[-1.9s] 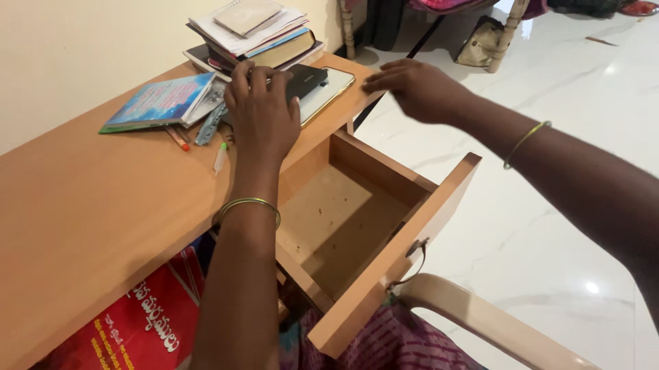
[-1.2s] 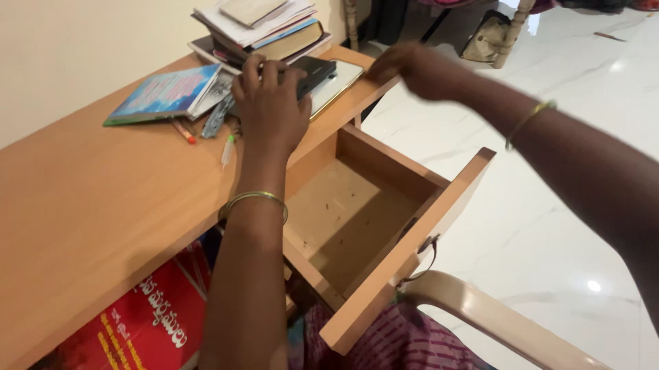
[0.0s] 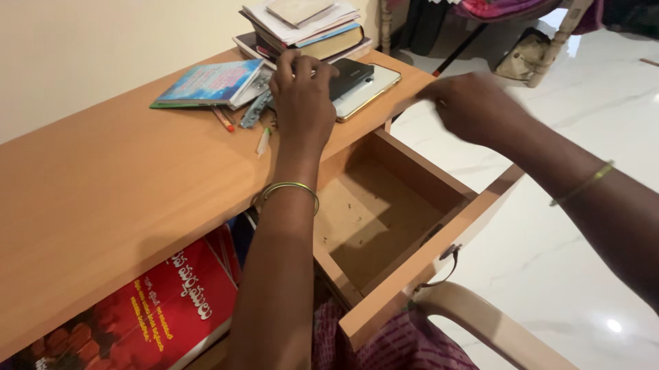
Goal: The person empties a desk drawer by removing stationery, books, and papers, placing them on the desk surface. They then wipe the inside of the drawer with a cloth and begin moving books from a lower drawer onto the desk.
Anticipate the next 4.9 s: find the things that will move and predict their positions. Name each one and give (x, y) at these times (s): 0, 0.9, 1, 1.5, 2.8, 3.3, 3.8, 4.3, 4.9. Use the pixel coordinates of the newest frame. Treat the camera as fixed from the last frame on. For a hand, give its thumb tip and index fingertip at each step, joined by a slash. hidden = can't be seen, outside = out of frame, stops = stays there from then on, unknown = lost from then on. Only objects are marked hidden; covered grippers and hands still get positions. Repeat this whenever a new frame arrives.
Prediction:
left hand: (316, 87)/(331, 74) (358, 223)/(371, 199) (367, 235)/(382, 215) (386, 235)/(408, 228) (315, 250)/(316, 240) (364, 276)/(363, 277) (384, 238)/(393, 227) (421, 217)/(425, 217) (401, 231)/(401, 233)
right hand: (428, 107)/(411, 100) (447, 162)/(412, 133) (446, 163)/(412, 134) (447, 158)/(409, 138) (443, 161)/(410, 145) (444, 162)/(410, 143) (446, 160)/(411, 141) (445, 169)/(411, 144) (441, 163)/(410, 140)

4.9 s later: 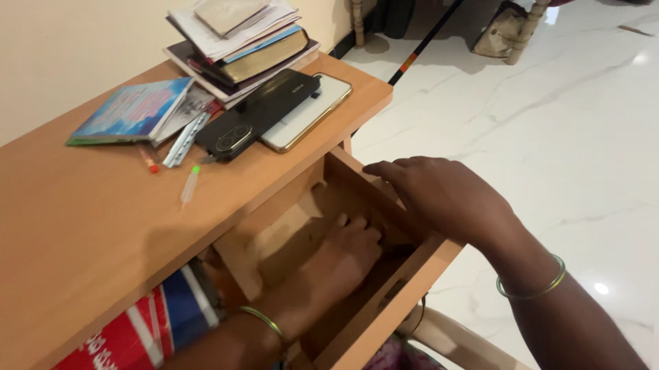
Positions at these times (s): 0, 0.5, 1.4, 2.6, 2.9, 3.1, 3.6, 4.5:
left hand: (368, 257)/(369, 258) (346, 247)/(346, 219) (355, 270)/(357, 269) (291, 289)/(297, 279) (266, 247)/(271, 239) (281, 234)/(283, 229) (318, 320)/(316, 325) (384, 256)/(390, 252)
right hand: (401, 193)/(368, 165) (398, 188)/(366, 163) (395, 190)/(367, 165) (382, 194)/(365, 169) stops

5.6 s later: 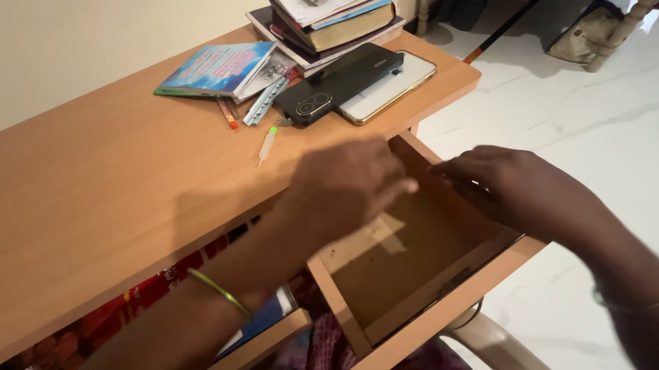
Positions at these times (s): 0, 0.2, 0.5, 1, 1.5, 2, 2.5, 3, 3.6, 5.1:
left hand: (406, 190)/(384, 181) (376, 158)/(353, 157) (364, 137)/(336, 145) (354, 125)/(333, 137) (351, 122)/(336, 135) (358, 122)/(348, 132) (356, 122)/(353, 127) (352, 108)/(342, 132) (352, 107)/(342, 132) (351, 115)/(345, 140)
right hand: (449, 192)/(432, 168) (444, 227)/(428, 215) (445, 257)/(434, 259) (384, 285)/(374, 296) (353, 263)/(335, 253) (355, 217)/(319, 207) (367, 169)/(360, 157) (387, 185)/(371, 166) (366, 162)/(364, 144) (371, 213)/(348, 200)

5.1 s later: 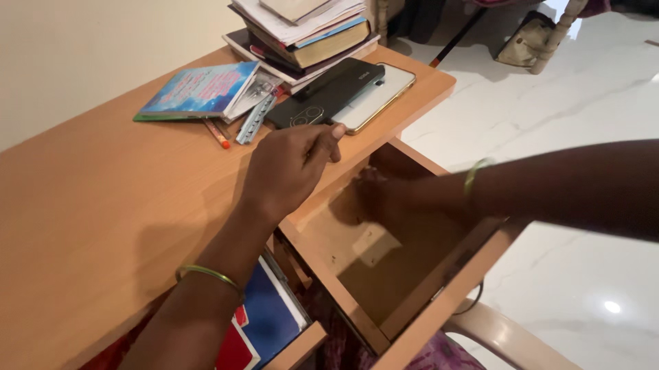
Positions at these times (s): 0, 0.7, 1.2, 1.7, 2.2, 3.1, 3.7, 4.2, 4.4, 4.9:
left hand: (342, 129)/(336, 153) (341, 134)/(326, 153) (343, 136)/(331, 155) (336, 126)/(331, 152) (339, 133)/(333, 151) (341, 152)/(334, 151) (344, 153)/(337, 149) (337, 123)/(332, 146) (326, 115)/(322, 142) (327, 116)/(325, 145)
right hand: (363, 221)/(339, 212) (409, 294)/(387, 306) (453, 251)/(443, 253) (373, 204)/(364, 200) (384, 257)/(347, 247) (394, 243)/(389, 234) (478, 100)/(471, 96) (462, 112)/(460, 94) (439, 153)/(430, 129) (438, 191)/(419, 179)

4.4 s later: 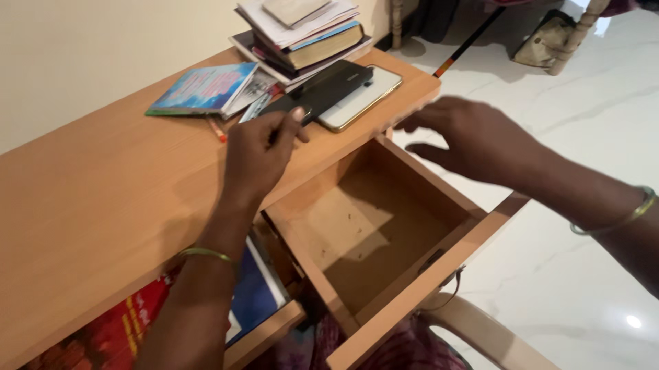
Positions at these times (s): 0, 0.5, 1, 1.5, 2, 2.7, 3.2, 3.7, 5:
thick red paperback book: (122, 329) (122, 329) (122, 329) (122, 329) outside outside outside (45, 183) (127, 151)
left hand: (301, 114)/(301, 139) (302, 115)/(303, 142) (278, 118)/(283, 147) (89, 346)/(88, 339) outside outside outside (62, 192)/(59, 164) (193, 319)/(177, 313)
right hand: (413, 152)/(406, 129) (414, 189)/(398, 177) (410, 191)/(405, 181) (356, 185)/(339, 180) (198, 298)/(214, 266) (225, 267)/(243, 250) (195, 291)/(212, 264) (282, 50)/(272, 33) (253, 229)/(218, 212)

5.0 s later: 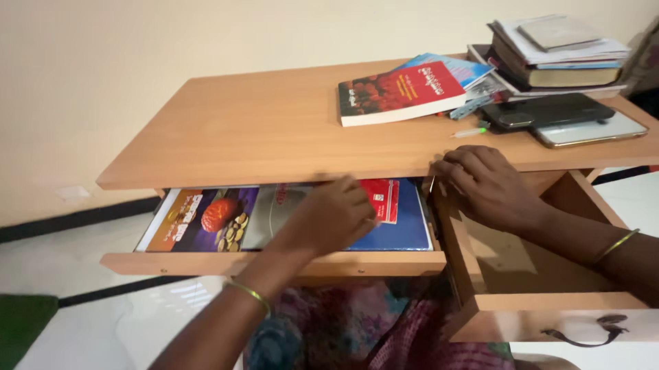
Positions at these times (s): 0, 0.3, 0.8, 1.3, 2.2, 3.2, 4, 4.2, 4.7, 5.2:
small thin red notebook: (379, 200) (368, 200) (460, 250) (411, 153) (401, 154) stops
large blue and grey notebook: (345, 221) (345, 221) (345, 221) (345, 221) (336, 214) (382, 143) (426, 93) (425, 93) (418, 102) (418, 102)
left hand: (375, 227)/(363, 217) (393, 253)/(378, 193) (427, 246)/(444, 236) (416, 176)/(416, 154) (286, 249)/(276, 207) (288, 99)/(258, 55) (429, 149)/(428, 107) (422, 147)/(421, 117) (325, 129)/(313, 105) (278, 107)/(272, 91)
right hand: (447, 191)/(437, 163) (446, 190)/(434, 164) (459, 179)/(455, 151) (485, 163)/(487, 133) (437, 242)/(395, 226) (444, 189)/(434, 189) (471, 144)/(457, 177) (473, 144)/(461, 173) (437, 195)/(440, 186) (462, 138)/(466, 137)

